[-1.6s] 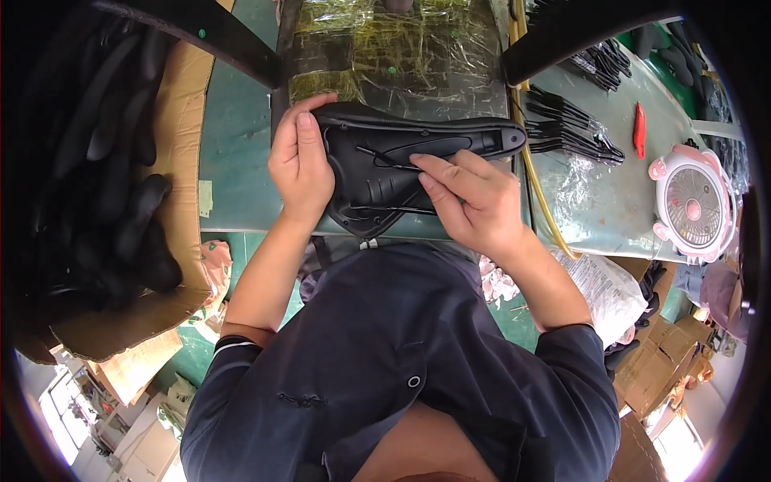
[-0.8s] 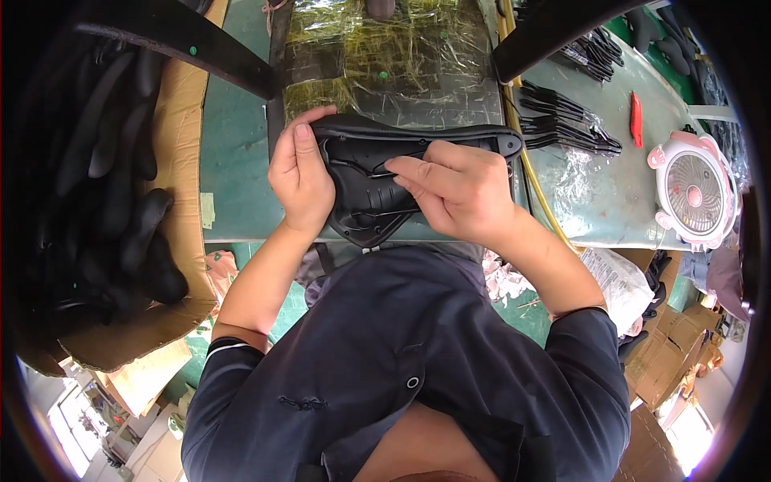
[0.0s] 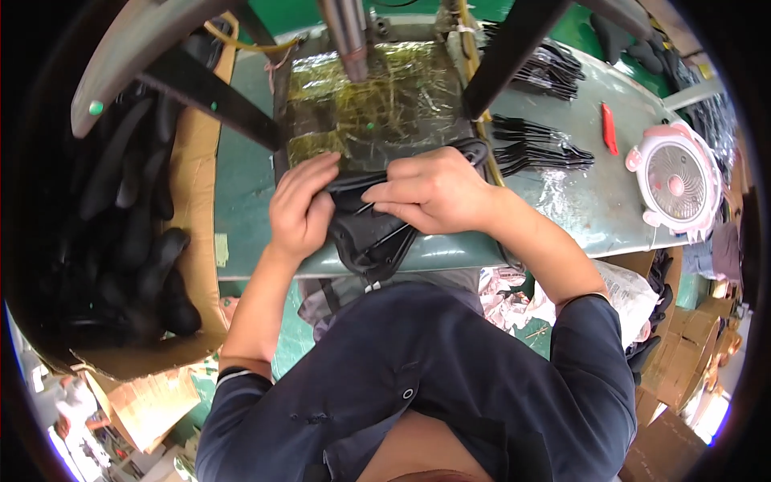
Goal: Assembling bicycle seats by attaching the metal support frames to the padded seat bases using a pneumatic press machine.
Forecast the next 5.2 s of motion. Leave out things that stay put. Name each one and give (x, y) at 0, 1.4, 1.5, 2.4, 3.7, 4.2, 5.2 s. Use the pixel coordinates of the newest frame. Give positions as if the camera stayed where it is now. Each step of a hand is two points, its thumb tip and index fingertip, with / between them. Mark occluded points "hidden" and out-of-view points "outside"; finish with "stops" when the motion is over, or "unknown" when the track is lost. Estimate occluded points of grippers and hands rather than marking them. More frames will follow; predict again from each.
black bicycle seat: (383, 207) (388, 150) (427, 185) hidden hidden hidden hidden
black metal seat rail: (385, 219) (393, 130) (425, 161) hidden hidden hidden hidden
black metal seat rail: hidden hidden hidden hidden (403, 220) (373, 222) (384, 227)
left hand: (335, 187)/(331, 166) (359, 154)/(341, 125) (379, 173)/(368, 142) (175, 237)/(164, 231) (310, 182)/(305, 163) (279, 185)/(287, 169) (318, 190)/(305, 167)
right hand: (382, 204)/(369, 193) (456, 137)/(449, 97) (463, 159)/(468, 113) (580, 159)/(570, 138) (411, 212)/(403, 200) (373, 226)/(368, 221) (370, 227)/(375, 219)

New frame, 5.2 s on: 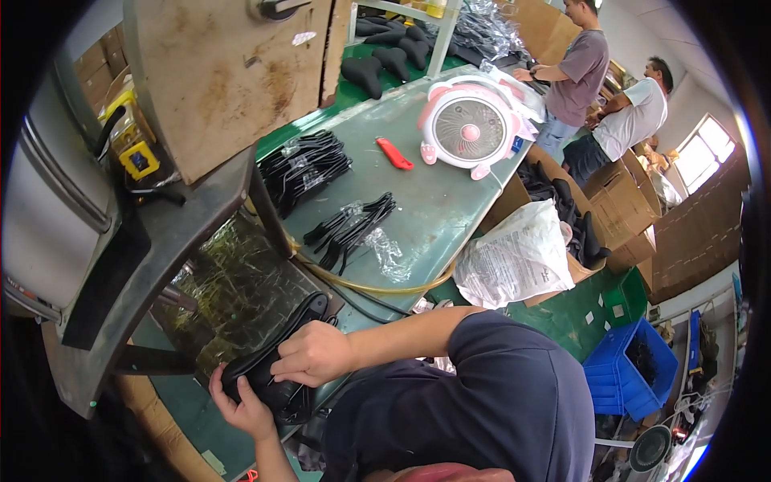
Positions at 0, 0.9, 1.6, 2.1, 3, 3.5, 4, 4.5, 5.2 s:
black bicycle seat: (272, 364) (278, 377) (283, 376) (283, 381) (232, 302) (226, 289) (235, 319) (371, 194) hidden
black metal seat rail: (289, 374) (297, 374) (293, 380) (291, 381) (223, 290) (219, 275) (225, 303) hidden hidden
left hand: (237, 379)/(218, 368) (241, 371)/(223, 364) (218, 377)/(224, 364) (240, 376)/(230, 362) (243, 325)/(240, 331) (235, 312)/(231, 321) (228, 328)/(204, 319) (179, 396)/(160, 394) (238, 400)/(212, 386)
right hand: (281, 380)/(279, 373) (290, 367)/(282, 364) (290, 373)/(283, 368) (276, 371)/(270, 367) (247, 297)/(242, 280) (240, 284)/(238, 267) (238, 305)/(235, 263) (342, 247)/(341, 224) (397, 202)/(380, 194)

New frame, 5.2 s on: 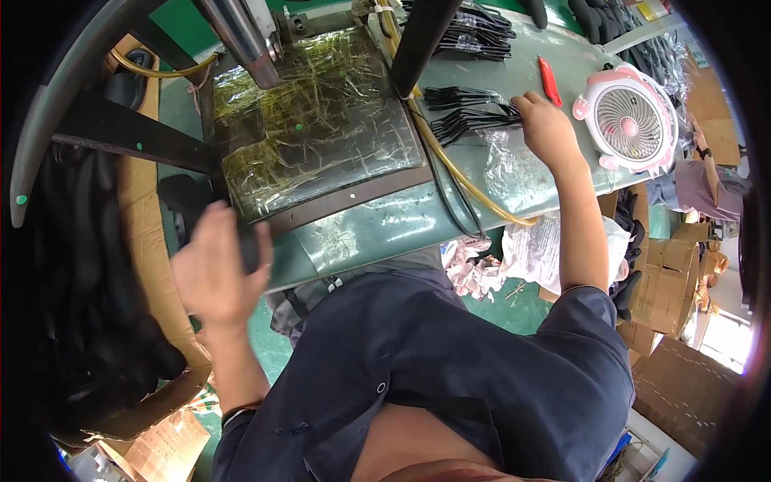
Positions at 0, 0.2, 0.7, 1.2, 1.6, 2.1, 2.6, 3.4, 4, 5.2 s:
black bicycle seat: (205, 223) (251, 239) (317, 214) (321, 216) (320, 219) (303, 159) (286, 121) (453, 179) hidden hidden
black metal seat rail: hidden (468, 101) (410, 176) (351, 224) (329, 227) (303, 142) (276, 97) (443, 153) hidden hidden
left hand: (250, 234)/(227, 207) (329, 220)/(309, 182) (286, 203)/(267, 182) (244, 199)/(252, 183) (248, 193)/(262, 178) (293, 190)/(252, 174) (278, 132)/(264, 144) (312, 166)/(307, 148) (101, 250)/(83, 241) (177, 229)/(177, 233)
right hand: (530, 125)/(519, 106) (501, 110)/(488, 87) (416, 224)/(417, 148) (359, 215)/(342, 203) (331, 214)/(313, 210) (310, 174)/(322, 117) (289, 126)/(306, 71) (448, 130)/(435, 121) (501, 115)/(490, 78) (478, 161)/(473, 130)

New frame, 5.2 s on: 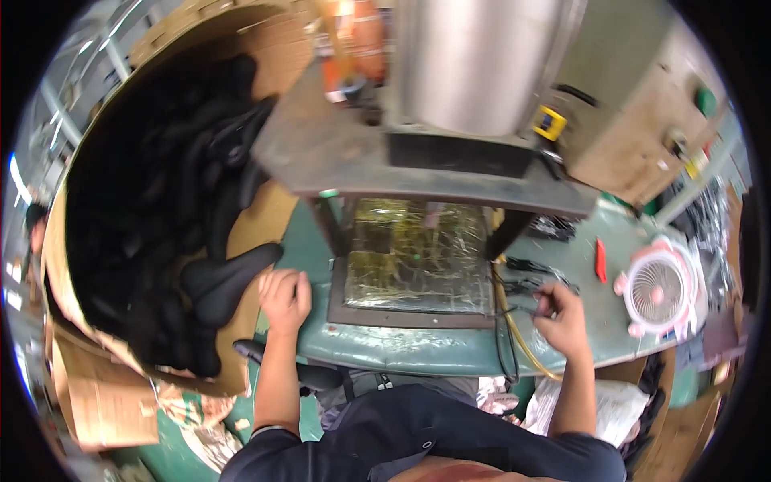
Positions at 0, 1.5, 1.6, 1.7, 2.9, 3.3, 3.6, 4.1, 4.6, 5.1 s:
black bicycle seat: (295, 371) (400, 315) (397, 325) (398, 324) (395, 322) (409, 319) (416, 264) (415, 244) (421, 265) (572, 295)
black metal seat rail: (532, 287) (498, 310) (496, 315) (470, 328) (401, 328) (418, 317) (421, 250) (416, 223) (422, 246) hidden
left hand: (298, 275)/(297, 278) (427, 316)/(427, 289) (417, 310)/(415, 282) (387, 297)/(380, 276) (351, 284)/(363, 277) (384, 305)/(383, 287) (408, 277)/(395, 283) (405, 250)/(396, 253) (407, 260)/(397, 237) (369, 282)/(373, 258)
right hand: (533, 319)/(536, 296) (496, 342)/(512, 304) (495, 341)/(509, 305) (481, 334)/(484, 312) (410, 320)/(399, 311) (413, 302)/(410, 288) (428, 280)/(443, 251) (425, 253)/(437, 225) (442, 259)/(461, 229) (535, 290)/(540, 271)

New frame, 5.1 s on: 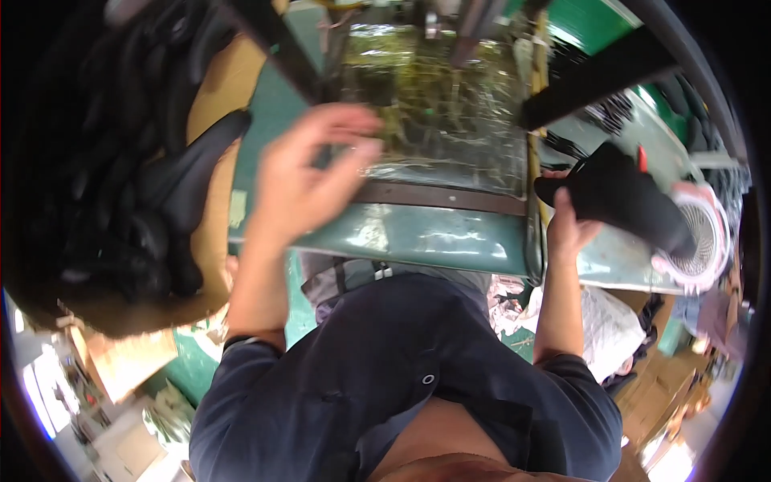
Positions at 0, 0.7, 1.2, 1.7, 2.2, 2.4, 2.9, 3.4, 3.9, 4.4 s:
black bicycle seat: (193, 171) (189, 158) (388, 168) (375, 188) (403, 197) (399, 203) (400, 206) (412, 163) (411, 91) (421, 114)
black metal seat rail: hidden hidden (562, 147) (608, 163) (450, 221) (426, 218) (411, 217) (420, 145) (411, 60) (419, 95)
left hand: (349, 150)/(353, 116) (194, 162)/(182, 135) (401, 168)/(421, 156) (340, 149)/(336, 119) (349, 149)/(353, 136) (333, 152)/(347, 141) (339, 148)/(357, 142) (391, 174)/(356, 136) (400, 95)/(384, 100) (402, 112)/(384, 82)
right hand: (575, 178)/(580, 155) (589, 189)/(588, 151) (596, 189)/(587, 142) (628, 205)/(627, 168) (460, 220)/(457, 198) (440, 214)/(433, 200) (418, 202)/(411, 192) (444, 137)/(474, 93) (424, 107)/(441, 71) (434, 110)/(470, 75)

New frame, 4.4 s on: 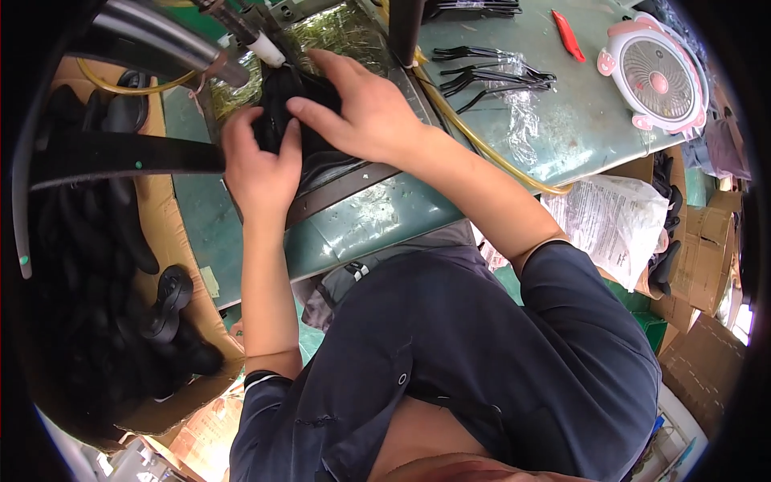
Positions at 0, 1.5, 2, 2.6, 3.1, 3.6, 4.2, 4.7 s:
black bicycle seat: (166, 304) (173, 296) (173, 305) (172, 289) (187, 289) (177, 253) (203, 235) (217, 273)
black metal seat rail: hidden hidden hidden hidden hidden hidden (506, 68) (540, 71)
clear plastic wrap: (522, 120) (611, 83) (642, 124) (663, 162) (650, 265) hidden hidden hidden
left hand: (283, 125)/(252, 111) (159, 301)/(142, 305) (156, 302)/(137, 315) (141, 287)/(113, 304) (127, 268)/(114, 266) (113, 267)/(111, 262) (171, 255)/(168, 251) (191, 296)/(180, 280)
right hand: (296, 110)/(316, 53) (654, 88)/(644, 90) (542, 31)/(551, 22) (678, 177)/(685, 177) (649, 272)/(651, 275) (603, 228)/(604, 234) (561, 117)/(566, 84) (556, 105)/(562, 72)

